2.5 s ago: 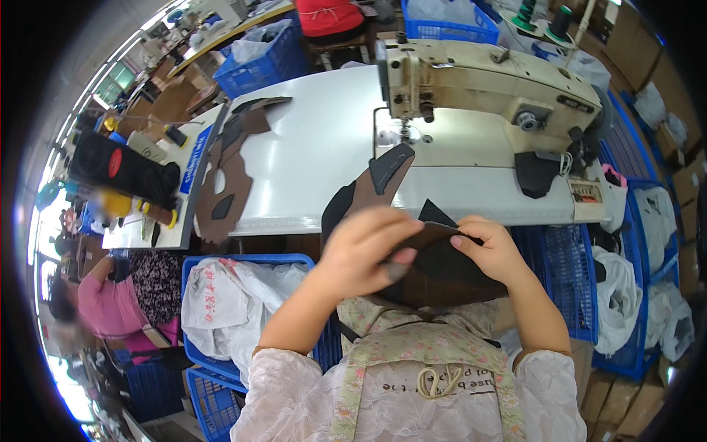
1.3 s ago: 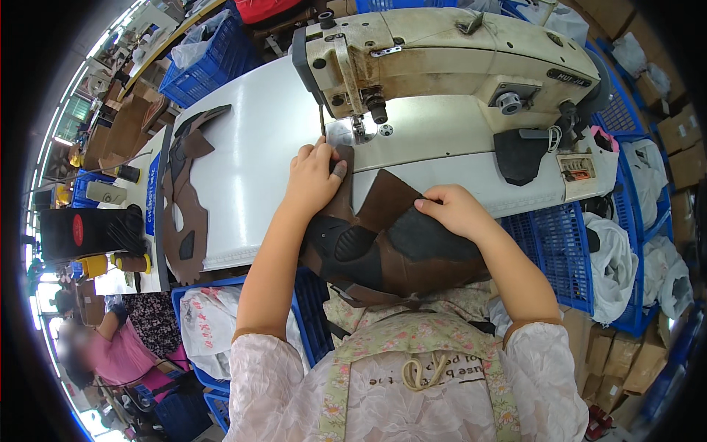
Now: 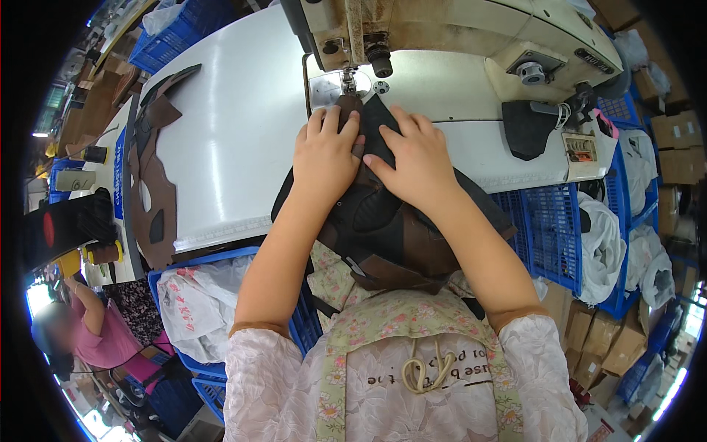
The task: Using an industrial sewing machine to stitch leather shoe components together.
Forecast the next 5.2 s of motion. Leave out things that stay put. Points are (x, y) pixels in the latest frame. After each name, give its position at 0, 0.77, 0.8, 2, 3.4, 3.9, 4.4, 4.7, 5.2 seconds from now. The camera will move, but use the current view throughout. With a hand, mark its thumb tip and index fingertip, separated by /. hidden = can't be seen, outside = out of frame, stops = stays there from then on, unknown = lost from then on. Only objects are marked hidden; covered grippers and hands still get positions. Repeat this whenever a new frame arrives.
brown and black leather shoe upper: (384, 215) (381, 220) (380, 220) (377, 201) (369, 192) (368, 195) (370, 195) (368, 192) (368, 188)
left hand: (355, 141)/(351, 116) (355, 141)/(366, 115) (355, 141)/(366, 114) (349, 128)/(356, 102) (346, 132)/(356, 100) (349, 129)/(355, 99) (345, 133)/(356, 99) (349, 128)/(353, 99) (341, 139)/(340, 109)
right hand: (380, 154)/(387, 130) (378, 154)/(387, 121) (377, 154)/(387, 120) (368, 139)/(373, 113) (368, 138)/(373, 110) (370, 137)/(374, 109) (368, 136)/(373, 109) (369, 146)/(369, 133) (364, 158)/(369, 135)

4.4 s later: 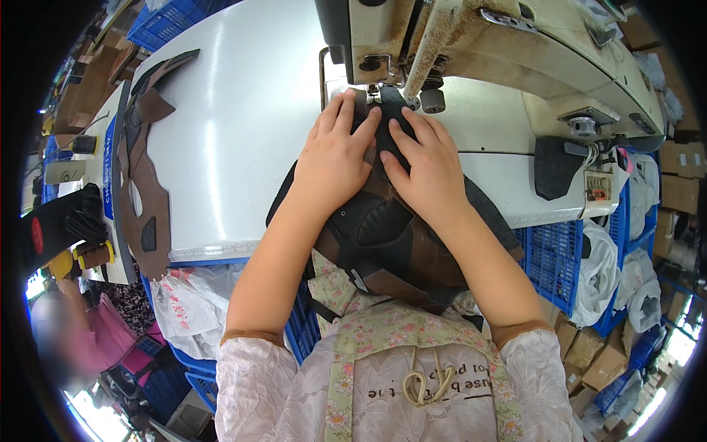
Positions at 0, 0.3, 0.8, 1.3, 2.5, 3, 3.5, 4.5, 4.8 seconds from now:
brown and black leather shoe upper: (384, 221) (383, 220) (384, 215) (382, 211) (385, 191) (385, 182) (382, 170) (379, 156) (376, 149)
left hand: (361, 147)/(379, 109) (367, 143)/(376, 110) (358, 156)/(359, 120) unknown
right hand: (388, 155)/(397, 125) (390, 168)/(391, 153) (383, 183)/(390, 155) (384, 176)/(391, 149) (388, 156)/(392, 148) (389, 148)/(393, 135) (386, 134)/(392, 123) (388, 119)/(387, 105) (388, 112)/(387, 99)

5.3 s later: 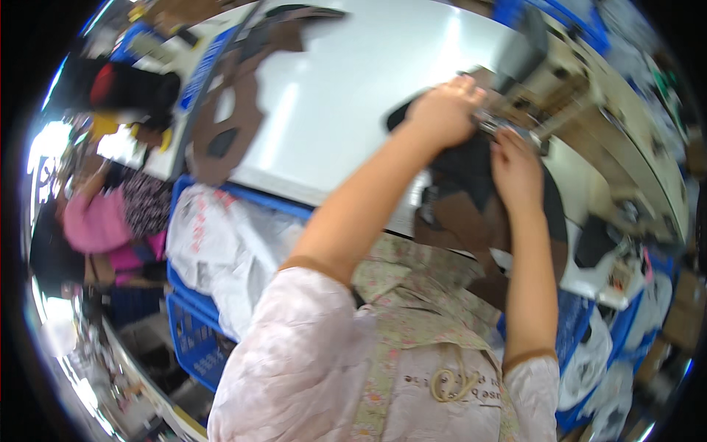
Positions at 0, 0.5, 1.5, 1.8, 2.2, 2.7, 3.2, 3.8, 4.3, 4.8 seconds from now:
brown and black leather shoe upper: (470, 171) (480, 164) (445, 148) (446, 140) (449, 127) (439, 130) stops
left hand: (477, 116)/(478, 94) (430, 144)/(426, 129) (409, 82)/(420, 58) (417, 72)/(432, 53) (484, 179)/(478, 145) (472, 193)/(480, 148) (461, 176)/(476, 161) (458, 174)/(470, 165) (463, 176)/(471, 165) (467, 178)/(475, 165)
right hand: (497, 147)/(500, 133) (510, 141)/(509, 127) (480, 166)/(491, 145) (477, 163)/(489, 140) (488, 160)/(487, 141) (490, 157)/(484, 141) (491, 158)/(484, 142) (492, 160)/(483, 143) (492, 159)/(487, 140) (495, 159)/(493, 139)

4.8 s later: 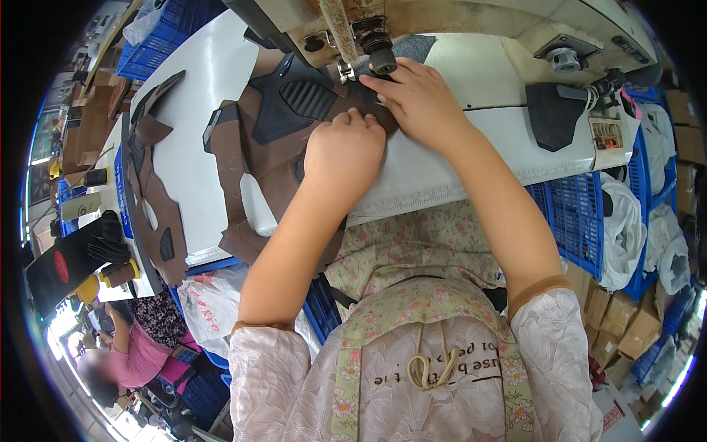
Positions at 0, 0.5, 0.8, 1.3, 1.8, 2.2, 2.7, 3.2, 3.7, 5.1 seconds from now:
brown and black leather shoe upper: (306, 110) (306, 108) (305, 104) (305, 101) (305, 96) (306, 98) (302, 101) (308, 110) (305, 93) (307, 88)
left hand: (365, 138)/(366, 119) (372, 135)/(370, 115) (374, 126)/(372, 110) (375, 115)/(371, 107) (376, 105)/(372, 103) (379, 104)/(373, 110) (379, 103)/(374, 109) (359, 225)/(333, 179) (199, 204)/(212, 175) (322, 127)/(346, 93)
right hand: (385, 98)/(369, 81) (385, 90)/(369, 79) (385, 83)/(362, 70) (383, 75)/(374, 69) (381, 73)/(380, 67) (383, 73)/(373, 66) (387, 73)/(364, 61) (388, 74)/(376, 65) (370, 93)/(368, 71) (384, 106)/(364, 92)

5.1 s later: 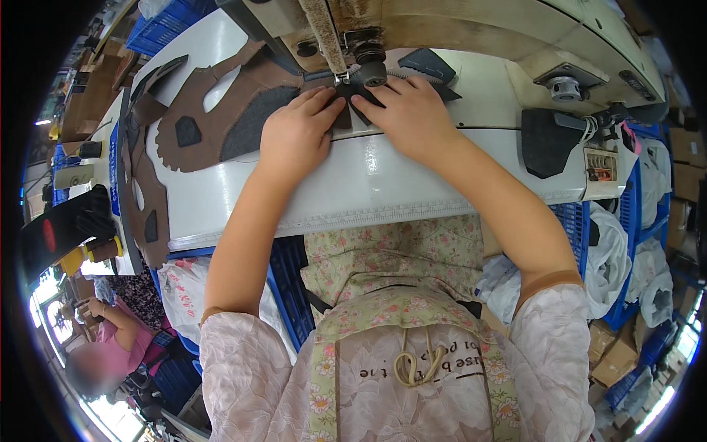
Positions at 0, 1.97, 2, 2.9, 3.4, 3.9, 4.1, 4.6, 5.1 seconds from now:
brown and black leather shoe upper: (304, 88) (302, 87) (301, 88) (303, 78) (301, 75) (297, 73) (295, 69) (294, 68) (286, 65)
left hand: (314, 129)/(342, 98) (315, 137)/(340, 106) (314, 137)/(340, 105) (310, 125)/(339, 100) (298, 115)/(326, 96) (296, 113)/(327, 91) (302, 103)/(325, 87) stops
right hand: (378, 115)/(360, 99) (378, 123)/(363, 105) (378, 123)/(363, 105) (384, 125)/(370, 111) (391, 131)/(374, 117) (380, 120)/(366, 105) (379, 120)/(365, 105) (372, 116)/(368, 104) (372, 113)/(372, 105)

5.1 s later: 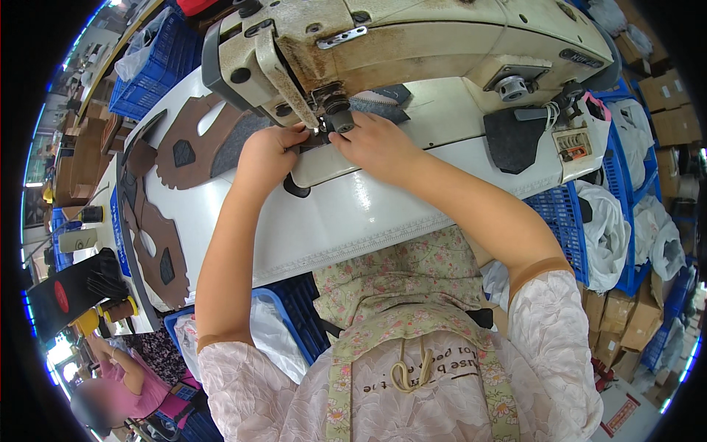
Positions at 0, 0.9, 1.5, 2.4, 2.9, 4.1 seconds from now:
brown and black leather shoe upper: (265, 120) (260, 120) (257, 117) (253, 117) (254, 118) (246, 121)
left hand: (285, 154)/(304, 133) (288, 147)/(306, 126) (289, 142)/(304, 124) stops
right hand: (350, 151)/(348, 143) (343, 138)/(343, 133) (337, 129)/(339, 127) (326, 125)/(333, 117) (328, 124)/(333, 118) (624, 53)/(629, 44)

